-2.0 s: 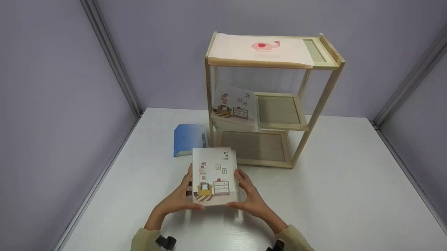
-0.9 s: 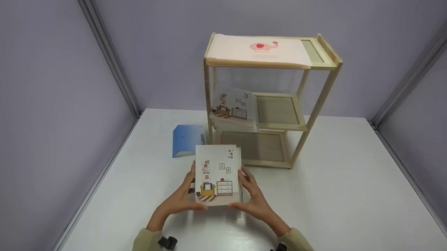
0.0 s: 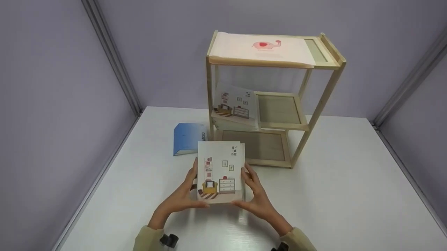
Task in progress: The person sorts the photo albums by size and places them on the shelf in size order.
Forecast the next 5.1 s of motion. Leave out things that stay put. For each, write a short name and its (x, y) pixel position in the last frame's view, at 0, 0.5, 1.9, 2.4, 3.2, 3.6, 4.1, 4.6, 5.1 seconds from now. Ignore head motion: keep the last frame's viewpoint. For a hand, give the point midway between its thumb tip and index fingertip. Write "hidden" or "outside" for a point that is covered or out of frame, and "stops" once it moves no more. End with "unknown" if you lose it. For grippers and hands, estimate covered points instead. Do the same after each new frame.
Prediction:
white photo album with room illustration: (221, 172) (222, 171) (229, 166) (232, 165) (238, 160) (240, 157) (245, 152) (249, 147) (253, 145)
left hand: (204, 180) (206, 178) (212, 175) (214, 173) (219, 169) (221, 166) (226, 162) (229, 159) (233, 156)
right hand: (237, 184) (239, 183) (245, 181) (248, 179) (254, 176) (256, 172) (261, 170) (265, 166) (268, 165)

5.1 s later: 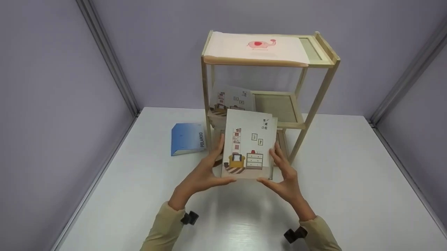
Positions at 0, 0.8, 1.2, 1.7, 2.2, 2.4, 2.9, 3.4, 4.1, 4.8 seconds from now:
white photo album with room illustration: (249, 144) (256, 141) (260, 140) (264, 138) (268, 137) (269, 137) (272, 136) (275, 136) (276, 134) (278, 131)
left hand: (229, 155) (236, 154) (240, 154) (244, 152) (247, 150) (249, 150) (252, 149) (256, 147) (259, 143) (261, 139)
right hand: (265, 164) (272, 162) (275, 161) (279, 158) (283, 157) (285, 157) (288, 156) (291, 155) (294, 152) (295, 148)

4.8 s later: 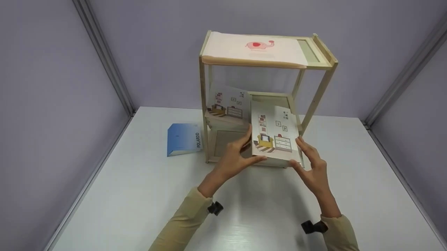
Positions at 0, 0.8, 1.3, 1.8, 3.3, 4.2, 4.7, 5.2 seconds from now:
white photo album with room illustration: (275, 132) (276, 130) (276, 128) (276, 126) (274, 120) (274, 118) stops
left hand: (258, 140) (259, 139) (261, 137) (261, 137) (261, 133) (259, 129) stops
right hand: (292, 149) (293, 146) (294, 145) (294, 145) (295, 139) (294, 136) stops

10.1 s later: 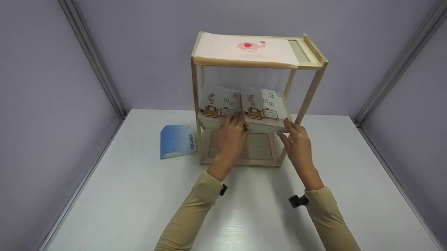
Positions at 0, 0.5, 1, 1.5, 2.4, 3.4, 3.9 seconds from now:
left hand: (247, 122) (247, 122) (248, 122) (247, 126) (242, 134) (227, 141) (219, 145)
right hand: (282, 125) (282, 125) (282, 127) (278, 130) (261, 140) (239, 151) (229, 159)

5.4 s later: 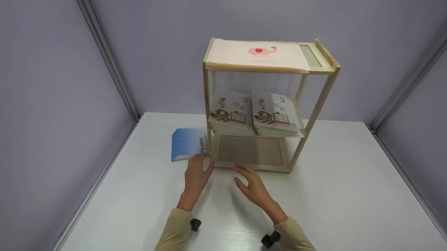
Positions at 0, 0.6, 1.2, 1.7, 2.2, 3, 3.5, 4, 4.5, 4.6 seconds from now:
left hand: (213, 157) (204, 157) (196, 158) (192, 156) (188, 156) (186, 155) (184, 153) (183, 151) (178, 149) (179, 150)
right hand: (233, 171) (230, 173) (228, 174) (227, 174) (227, 176) (227, 177) (225, 177) (223, 175) stops

